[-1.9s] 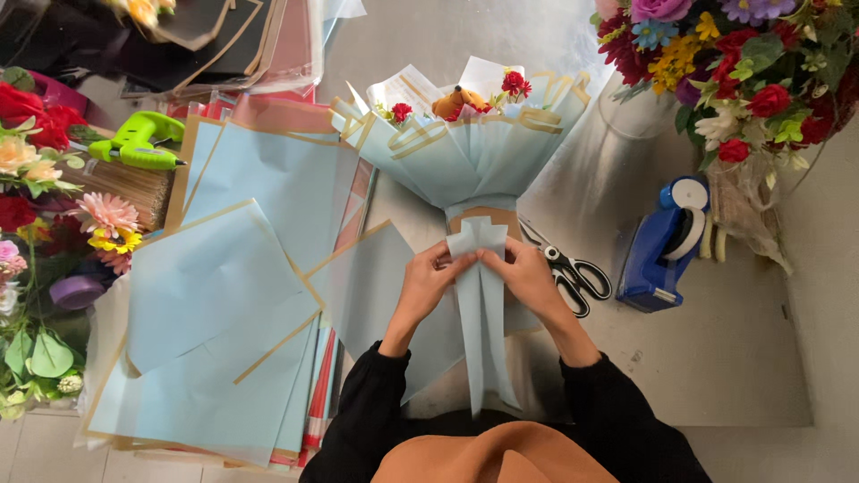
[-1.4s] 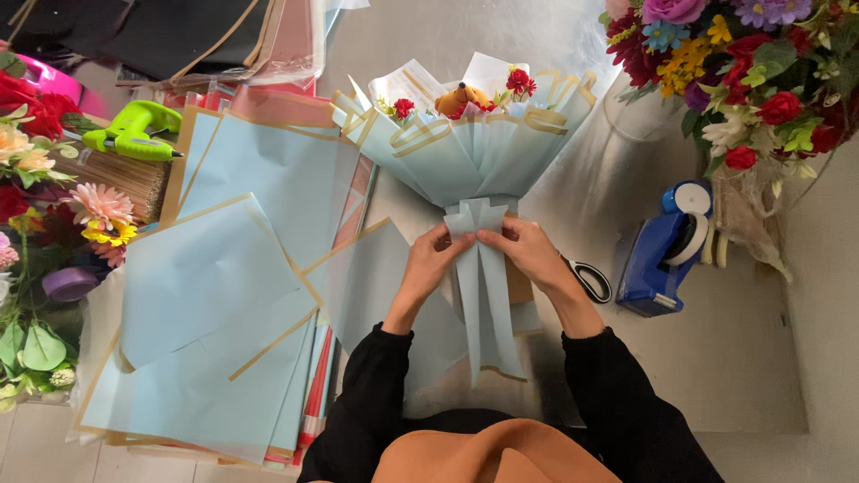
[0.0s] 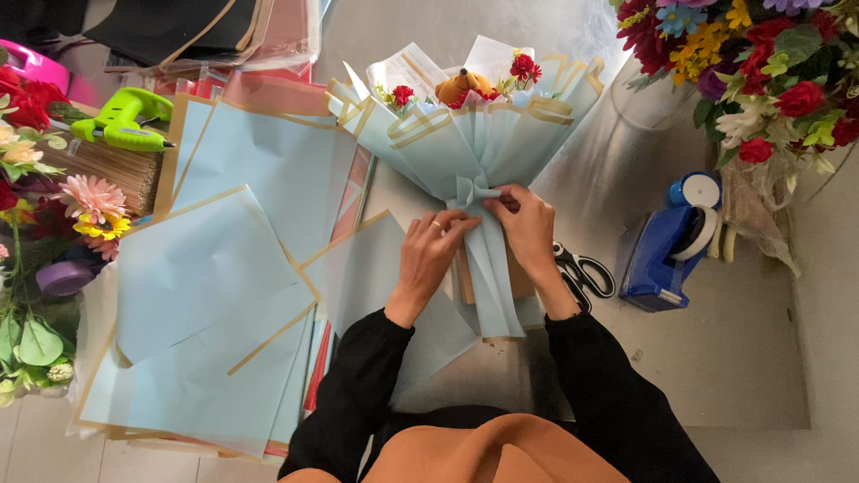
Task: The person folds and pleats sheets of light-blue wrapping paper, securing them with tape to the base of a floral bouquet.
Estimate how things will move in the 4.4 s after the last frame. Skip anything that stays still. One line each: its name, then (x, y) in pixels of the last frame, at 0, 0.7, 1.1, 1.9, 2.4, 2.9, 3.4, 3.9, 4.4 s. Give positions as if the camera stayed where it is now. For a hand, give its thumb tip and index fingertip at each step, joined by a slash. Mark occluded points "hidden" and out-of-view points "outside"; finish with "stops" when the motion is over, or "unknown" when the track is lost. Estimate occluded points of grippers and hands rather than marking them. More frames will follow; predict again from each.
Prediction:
left hand: (463, 223)/(474, 219) (465, 220)/(463, 210) (461, 221)/(464, 212) (470, 222)/(463, 209) (479, 224)/(467, 211) (485, 223)/(469, 210) (491, 230)/(471, 212) stops
right hand: (482, 200)/(490, 196) (480, 199)/(492, 194) (482, 197)/(492, 196) (485, 263)/(516, 249) (503, 334)/(529, 318) (512, 329)/(525, 331) (503, 334)/(521, 332) (517, 333)/(525, 330) (480, 335)/(484, 340)

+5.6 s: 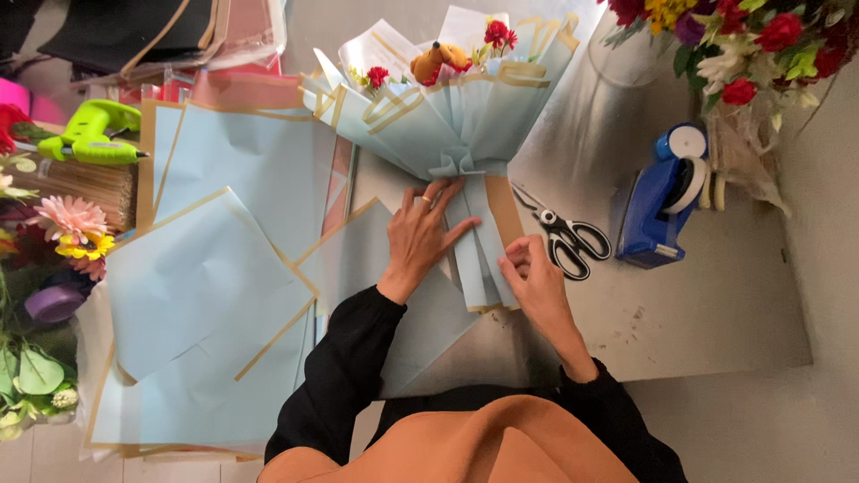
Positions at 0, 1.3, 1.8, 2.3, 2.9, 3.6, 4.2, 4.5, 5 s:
left hand: (477, 217)/(461, 181) (482, 217)/(463, 171) (466, 192)/(459, 174) (469, 204)/(466, 172) (464, 210)/(456, 176) (470, 198)/(458, 177) (475, 206)/(466, 175) (482, 208)/(472, 175) (486, 205)/(474, 180)
right hand: (501, 260)/(512, 251) (469, 195)/(471, 171) (467, 196)/(475, 168) (466, 203)/(474, 168) (469, 207)/(476, 171) (472, 205)/(478, 170) (605, 212)/(613, 191) (682, 247)/(684, 237) (694, 242)/(684, 244)

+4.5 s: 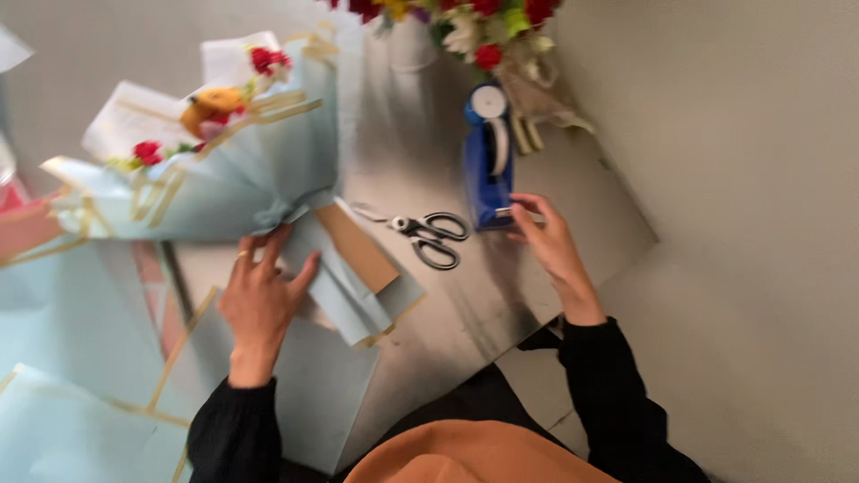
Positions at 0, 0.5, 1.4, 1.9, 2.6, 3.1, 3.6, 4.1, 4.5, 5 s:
left hand: (315, 257)/(288, 230) (318, 253)/(294, 234) (313, 261)/(285, 232) (312, 263)/(281, 232) (307, 263)/(278, 234) (305, 263)/(280, 230) (306, 260)/(279, 231) (309, 261)/(277, 229) (308, 258)/(277, 230) (304, 261)/(266, 240)
right hand: (515, 206)/(515, 194) (520, 198)/(515, 202) (428, 260)/(416, 248) (311, 223)/(297, 193) (295, 222)/(294, 195) (290, 220)/(292, 185) (296, 217)/(295, 182) (303, 209)/(299, 188) (303, 208)/(301, 193) (312, 193)/(316, 187)

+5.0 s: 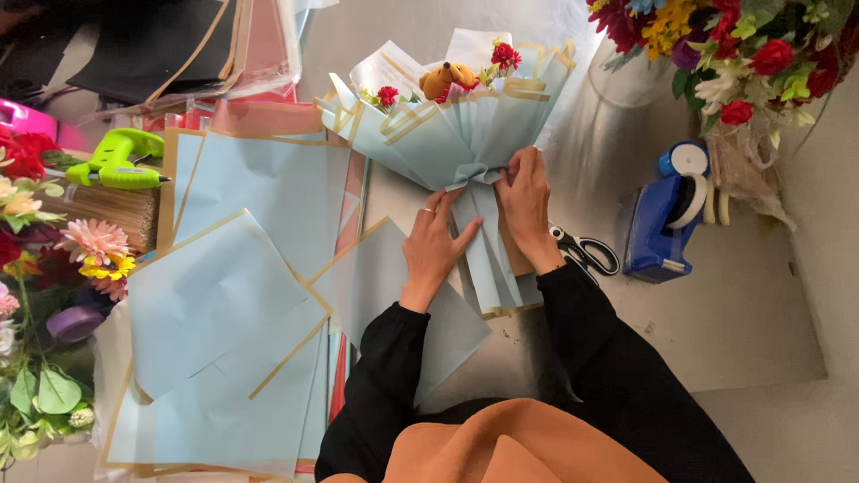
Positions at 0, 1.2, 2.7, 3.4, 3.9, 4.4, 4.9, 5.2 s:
pleated light-blue wrapping paper sheet: (486, 241) (479, 246) (477, 251) (469, 251) stops
left hand: (483, 220)/(460, 191) (456, 221)/(447, 196) (454, 221)/(443, 199) (445, 217)/(436, 196) (447, 217)/(435, 196) (446, 218)/(436, 198) (439, 205)/(435, 194) (429, 195)/(432, 193)
right hand: (504, 171)/(514, 167) (684, 251)/(685, 257) (453, 200)/(449, 180) (452, 185)/(454, 165) (449, 185)/(454, 170) (449, 188)/(456, 173) (449, 198)/(447, 192) (449, 199)/(446, 192)

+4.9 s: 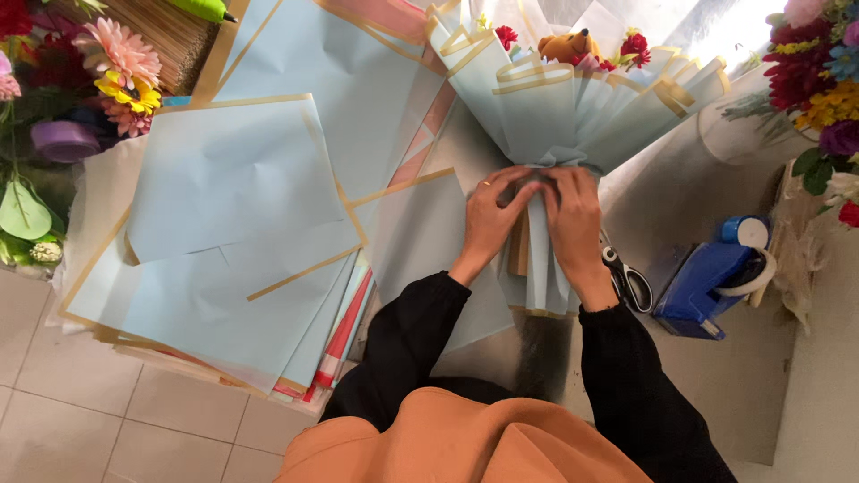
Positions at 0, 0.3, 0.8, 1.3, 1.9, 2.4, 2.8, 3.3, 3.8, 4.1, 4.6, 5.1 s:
left hand: (534, 186)/(531, 172) (523, 170)/(524, 169) (515, 174)/(520, 179) (525, 169)/(532, 171) (519, 166)/(526, 167) (523, 165)/(529, 166) (523, 166)/(528, 169) (514, 171)/(518, 176) (510, 173)/(510, 175) (520, 167)/(514, 173) (511, 168)/(507, 170) (510, 177)/(495, 169)
right hand: (542, 183)/(545, 175) (541, 184)/(542, 175) (545, 180)/(544, 171) (536, 193)/(543, 166) (537, 194)/(543, 164) (536, 195)/(544, 163) (536, 191)/(542, 170) (535, 190)/(538, 171) (535, 191)/(538, 171) (538, 188)/(539, 170) (532, 196)/(540, 175) (530, 199)/(538, 177)

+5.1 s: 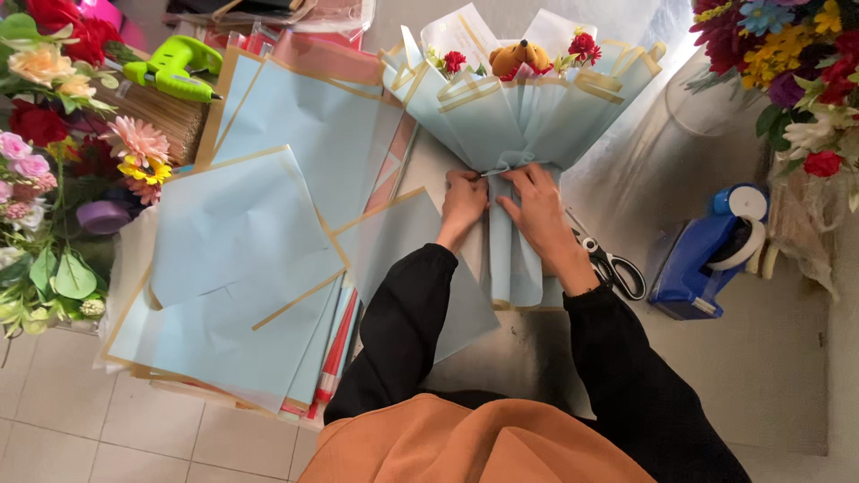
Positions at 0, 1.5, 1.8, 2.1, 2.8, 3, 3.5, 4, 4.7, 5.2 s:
pleated light-blue wrapping paper sheet: (511, 237) (552, 218) stops
gold-edged light-blue wrapping paper sheet: (393, 252) (406, 307) (463, 350) (518, 289) (543, 193) (586, 197) (676, 261) (733, 307) (825, 340) (767, 324)
left hand: (483, 183)/(470, 178) (430, 404)/(407, 343) (403, 327)/(387, 297) (462, 277)/(431, 226) (478, 151)/(459, 149) (508, 178)/(480, 176) (596, 266)/(578, 265) (634, 294)/(618, 292) (698, 329)/(685, 332) (673, 318)/(652, 296)
right hand: (499, 199)/(502, 178) (447, 357)/(438, 350) (579, 333)/(519, 267) (584, 256)/(583, 223) (590, 141)/(602, 152) (622, 180)/(631, 206) (605, 271)/(619, 253) (655, 305)/(664, 314) (701, 329)/(703, 329) (684, 321)/(693, 310)

